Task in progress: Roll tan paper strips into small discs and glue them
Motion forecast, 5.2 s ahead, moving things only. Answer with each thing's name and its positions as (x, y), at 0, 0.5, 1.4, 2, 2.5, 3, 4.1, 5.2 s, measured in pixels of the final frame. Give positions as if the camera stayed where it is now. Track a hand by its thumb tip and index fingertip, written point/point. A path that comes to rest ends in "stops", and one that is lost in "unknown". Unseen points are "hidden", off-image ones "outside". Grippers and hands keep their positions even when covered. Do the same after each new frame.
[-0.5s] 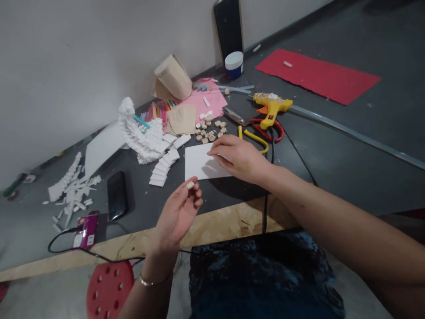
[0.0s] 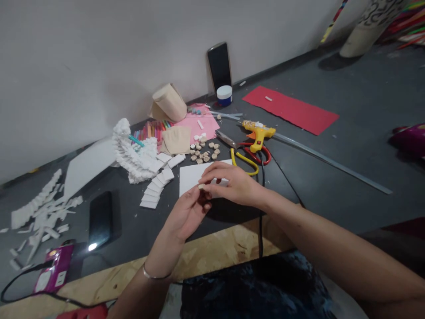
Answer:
small tan paper disc: (201, 187) (204, 177) (204, 186) (197, 148) hidden hidden hidden hidden
tan paper sheet: (177, 140) (177, 140) (177, 140) (177, 140) (177, 140) (179, 140) (161, 132) (220, 176)
left hand: (202, 187)/(206, 186) (196, 185)/(198, 189) (206, 191)/(206, 176) (198, 156)/(198, 148) (196, 145)/(196, 149) (169, 137)/(171, 147) (127, 126)/(136, 128) (196, 191)/(198, 191)
right hand: (206, 187)/(201, 185) (207, 177)/(205, 173) (212, 164)/(212, 169) (210, 170)/(208, 172) (212, 165)/(222, 180) (211, 168)/(221, 180) (205, 175)/(206, 180) (216, 161)/(216, 164)

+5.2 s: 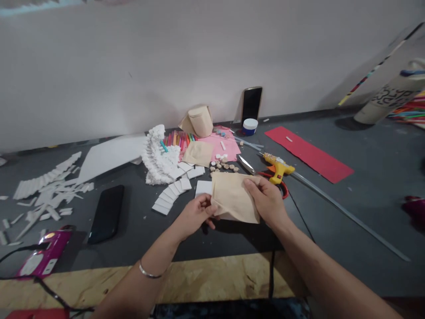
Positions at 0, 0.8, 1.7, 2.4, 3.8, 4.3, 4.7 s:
tan paper sheet: (234, 197) (226, 206) (224, 205) (225, 205) (222, 211) (225, 212) (228, 217)
left hand: (221, 206)/(218, 206) (209, 195)/(210, 204) (207, 198)/(209, 199) (204, 195)/(208, 203) (222, 205)/(217, 198) (229, 211)/(226, 202) (234, 218)/(232, 214)
right hand: (243, 182)/(239, 184) (241, 184)/(234, 190) (241, 197)/(236, 197) (244, 194)/(236, 197) (229, 199)/(233, 202) (225, 202)/(230, 204) (227, 202)/(228, 205)

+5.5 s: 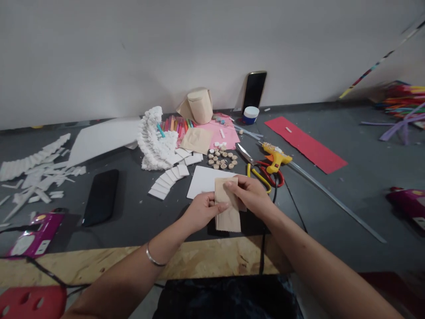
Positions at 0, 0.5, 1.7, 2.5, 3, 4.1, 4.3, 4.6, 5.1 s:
tan paper sheet: (227, 204) (228, 201) (225, 193) (225, 197) (227, 198) (230, 212) (231, 211) stops
left hand: (231, 205)/(228, 203) (231, 201)/(231, 200) (217, 190)/(223, 197) (220, 194)/(221, 199) (220, 195)/(221, 204) (227, 209)/(219, 205) (227, 209)/(220, 206) (228, 208)/(226, 202) (225, 204)/(221, 205)
right hand: (227, 180)/(229, 189) (240, 168)/(239, 180) (224, 187)/(233, 193) (222, 193)/(225, 165) (221, 194)/(226, 165) (234, 193)/(232, 184) (234, 192)/(233, 186) (233, 189)/(238, 190) (231, 188)/(236, 187)

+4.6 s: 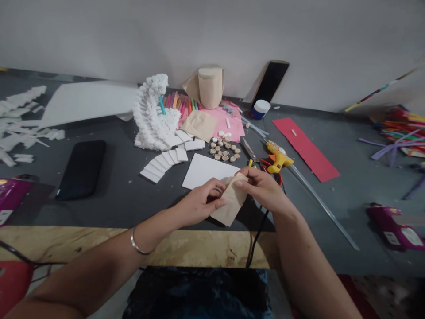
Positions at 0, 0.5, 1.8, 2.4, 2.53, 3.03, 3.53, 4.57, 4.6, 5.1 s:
tan paper sheet: (230, 200) (228, 202) (230, 200) (221, 183) (223, 182) (221, 185) (225, 192) (213, 176) (212, 174) (213, 172)
scissors with red and yellow handles: (258, 163) (258, 163) (258, 163) (258, 163) (258, 163) (258, 163) (258, 163) (289, 189) (290, 191) (257, 279)
left hand: (227, 202)/(224, 195) (222, 197)/(218, 197) (229, 192)/(217, 195) (217, 185)/(211, 188) (215, 184)/(211, 184) (220, 184)/(217, 187) (226, 195)/(223, 193) (213, 174)/(216, 175) (213, 174)/(216, 175) (214, 174)/(217, 171)
right hand: (235, 182)/(238, 184) (232, 182)/(237, 181) (247, 172)/(240, 160) (225, 184)/(222, 183) (225, 183)/(224, 183) (224, 184)/(226, 186) (251, 162)/(245, 167) unknown

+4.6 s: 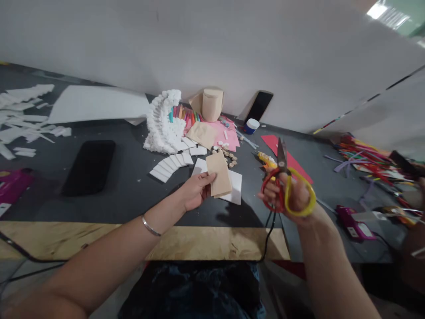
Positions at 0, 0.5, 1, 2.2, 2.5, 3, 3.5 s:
tan paper sheet: (218, 175) (219, 172) (227, 179) (229, 181) (230, 184) (234, 189) (235, 188)
scissors with red and yellow handles: (285, 182) (264, 251) (256, 240) (254, 240) (252, 239) stops
left hand: (219, 174)/(221, 175) (221, 173)/(222, 172) (228, 181)/(229, 180) (229, 182)/(231, 181) (231, 184)/(232, 184) (235, 190)/(236, 188) (237, 189)/(238, 189)
right hand: (294, 184)/(267, 186) (290, 258)/(242, 257) (278, 247)/(238, 243) (267, 237)/(239, 250) (274, 243)/(236, 246) (274, 235)/(236, 237) (273, 233)/(237, 240)

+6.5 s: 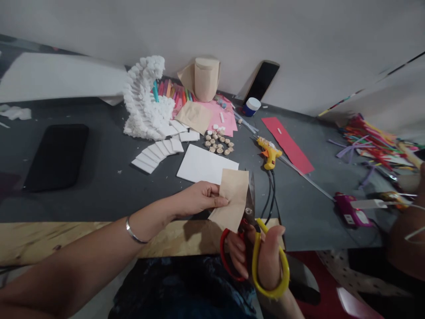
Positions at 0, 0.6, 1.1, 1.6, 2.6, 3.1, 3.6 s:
tan paper sheet: (232, 200) (232, 207) (225, 188) (222, 190) (224, 179) (234, 193) (216, 171)
scissors with red and yellow handles: hidden (261, 232) (292, 174) (289, 170) stops
left hand: (236, 205)/(234, 207) (235, 210)/(232, 214) (228, 185)/(229, 187) (227, 181)/(224, 180) (227, 182)/(220, 172) (233, 190)/(226, 192) (205, 169)/(209, 169)

